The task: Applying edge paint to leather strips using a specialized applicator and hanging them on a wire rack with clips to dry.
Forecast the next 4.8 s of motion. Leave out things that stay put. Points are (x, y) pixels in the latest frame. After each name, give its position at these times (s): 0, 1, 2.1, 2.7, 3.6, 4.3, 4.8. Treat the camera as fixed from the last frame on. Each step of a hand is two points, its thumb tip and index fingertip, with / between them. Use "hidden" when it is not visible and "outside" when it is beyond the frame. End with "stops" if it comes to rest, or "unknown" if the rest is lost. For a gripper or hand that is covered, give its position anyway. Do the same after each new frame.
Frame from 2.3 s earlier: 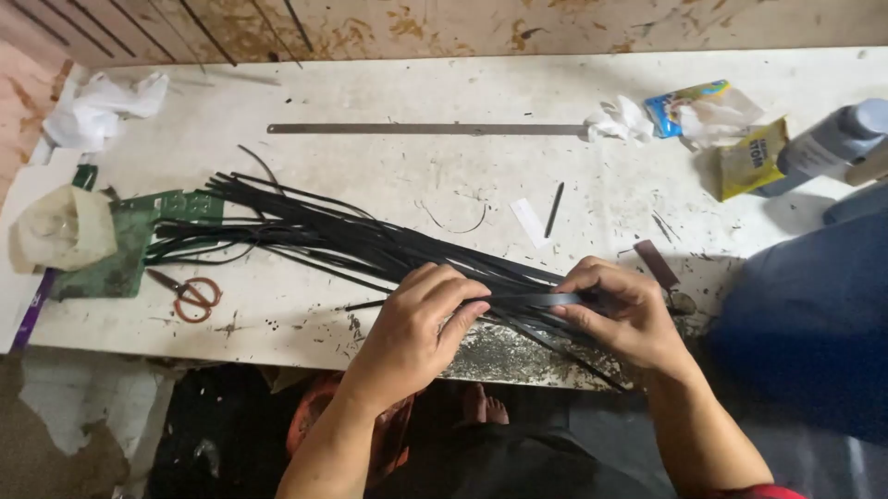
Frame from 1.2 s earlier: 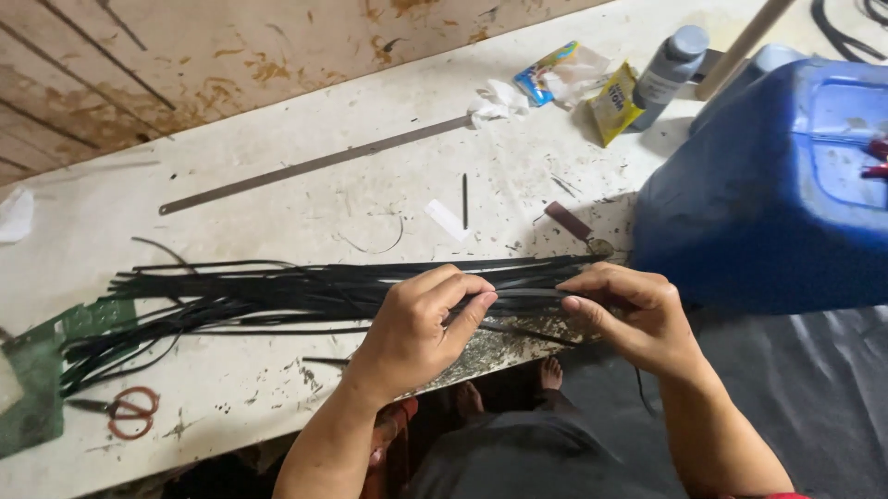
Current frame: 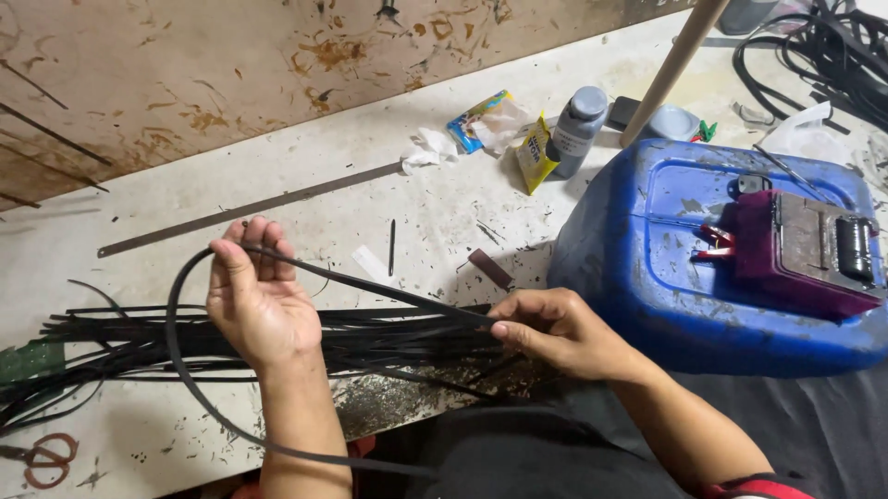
black leather strip: (229, 247) (480, 291) (743, 263) (829, 236) (815, 230) (851, 239) (857, 245)
left hand: (220, 243)/(241, 226) (432, 280)/(428, 279) (721, 264)/(738, 249) (773, 230)/(814, 220) (781, 228)/(802, 220) (817, 242)/(813, 247) (811, 247)/(812, 250)
right hand: (494, 328)/(489, 329) (558, 325)/(555, 320) (776, 274)/(772, 260) (887, 253)/(872, 244) (866, 246)/(843, 243) outside/(873, 244) outside

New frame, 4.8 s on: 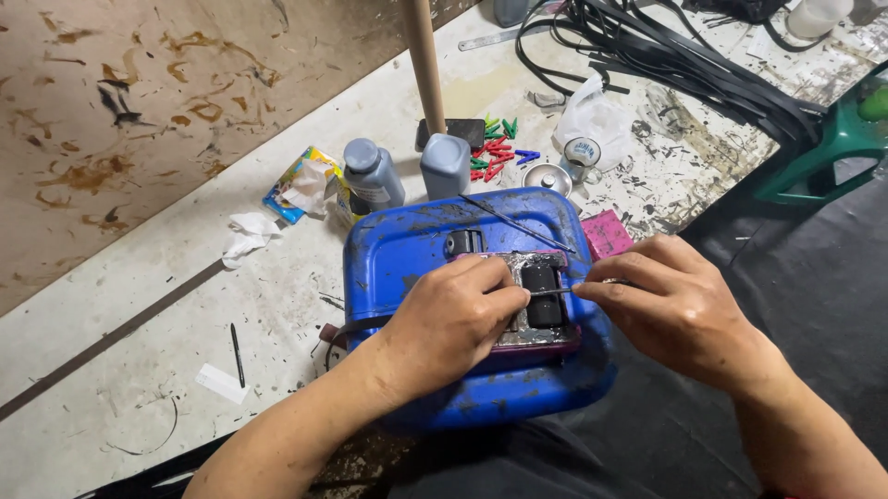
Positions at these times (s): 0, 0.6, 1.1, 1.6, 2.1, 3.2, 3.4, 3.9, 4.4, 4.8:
right hand: (590, 293)/(576, 291) (596, 290)/(580, 290) (607, 285)/(592, 285) (594, 297)/(572, 293) (592, 304)/(569, 295) (603, 303)/(581, 296) (589, 307)/(576, 296) (597, 304)/(585, 295) (611, 305)/(601, 296) (606, 309)/(585, 296)

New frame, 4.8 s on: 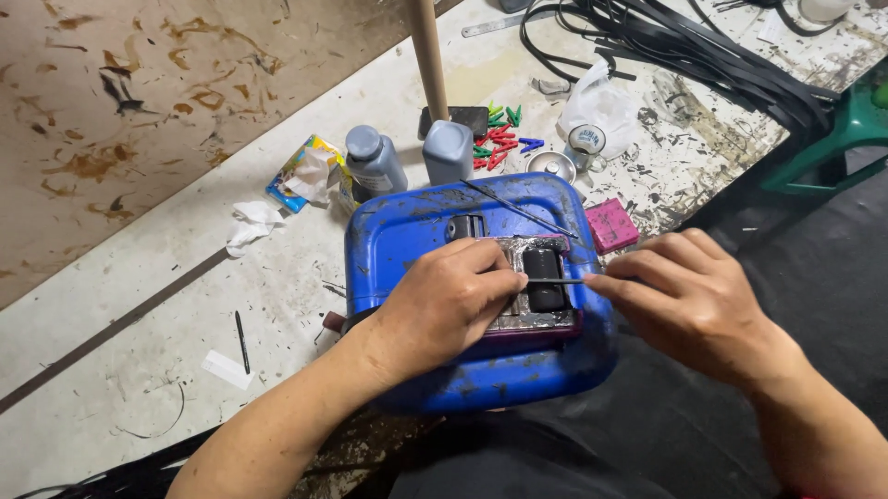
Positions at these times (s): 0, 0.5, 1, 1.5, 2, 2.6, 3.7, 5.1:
black leather strip: (554, 280) (552, 283) (551, 284) (538, 282) (538, 281) (543, 279) (521, 271) (560, 273)
left hand: (513, 290)/(521, 287) (516, 292)/(523, 287) (517, 291)/(525, 287) (520, 288)/(527, 286) (517, 287)/(526, 285) (521, 286)/(528, 284) (497, 274)/(502, 273) (525, 276)/(527, 279)
right hand: (608, 293)/(587, 281) (598, 293)/(579, 283) (600, 290)/(580, 285) (576, 296)/(549, 280) (575, 298)/(549, 279) (577, 291)/(558, 280) (553, 265)/(546, 267) (600, 279)/(591, 277)

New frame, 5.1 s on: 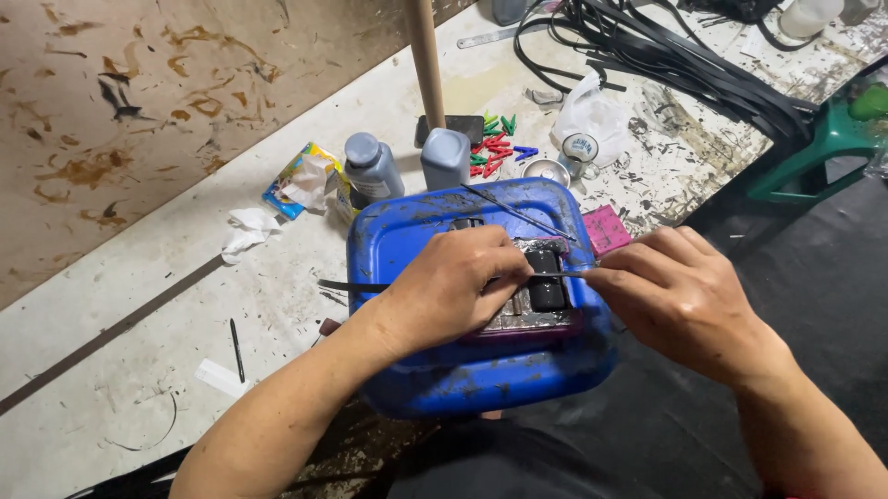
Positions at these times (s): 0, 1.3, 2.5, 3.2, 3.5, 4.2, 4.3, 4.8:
black leather strip: (558, 274) (544, 273) (554, 272) (541, 272) (558, 273) (546, 267) (549, 268) (593, 268)
right hand: (596, 280)/(588, 279) (578, 278)/(560, 272) (599, 274)/(579, 271) (578, 276)/(553, 269) (598, 276)/(583, 277) (582, 271)/(559, 266) (594, 269)/(563, 268) (660, 274)/(625, 275)

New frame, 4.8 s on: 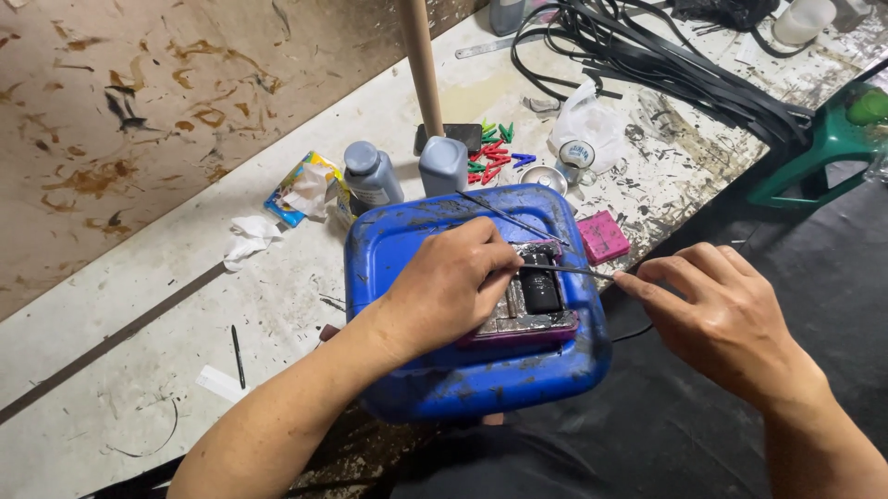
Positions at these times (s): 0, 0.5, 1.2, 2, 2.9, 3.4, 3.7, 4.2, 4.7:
black leather strip: (586, 272) (600, 275) (648, 273) (703, 286) (602, 418) outside outside outside outside
left hand: (509, 272)/(515, 270) (511, 277)/(530, 270) (556, 267)/(547, 268) (594, 273)/(601, 243) (517, 477)/(499, 484) outside outside outside outside
right hand: (653, 277)/(618, 278) (662, 278)/(630, 278) (708, 278)/(684, 278) (756, 294)/(736, 292) (668, 441)/(638, 428) outside outside outside outside

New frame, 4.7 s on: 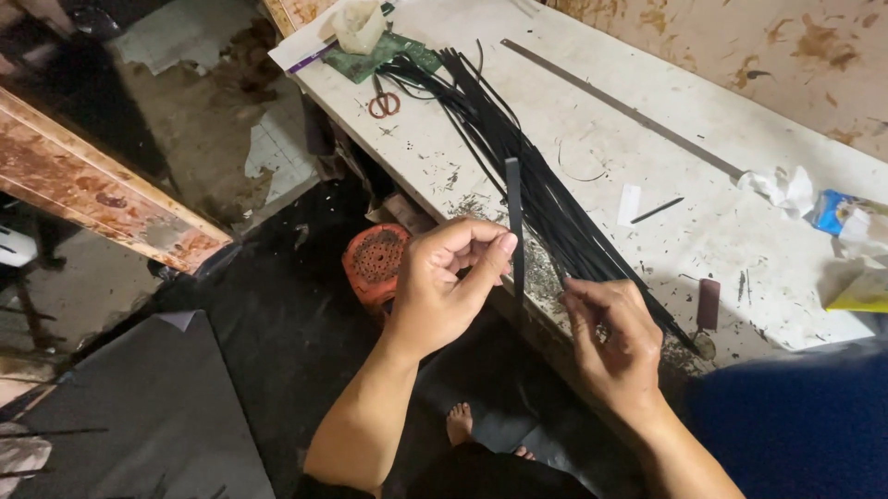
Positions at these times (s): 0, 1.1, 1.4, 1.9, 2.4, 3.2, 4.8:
black leather strip: (519, 284) (396, 243) (388, 237) (378, 232) (371, 223) (348, 219) outside
left hand: (509, 246)/(514, 254) (339, 164)/(334, 192) (330, 158)/(323, 187) (280, 157)/(283, 184) (262, 160)/(255, 174) (200, 155)/(189, 174) (275, 91)/(281, 97)
right hand: (569, 301)/(569, 284) (416, 266)/(445, 258) (408, 260)/(436, 253) (413, 264)/(433, 260) (414, 255)/(428, 256) (410, 248)/(419, 246) outside

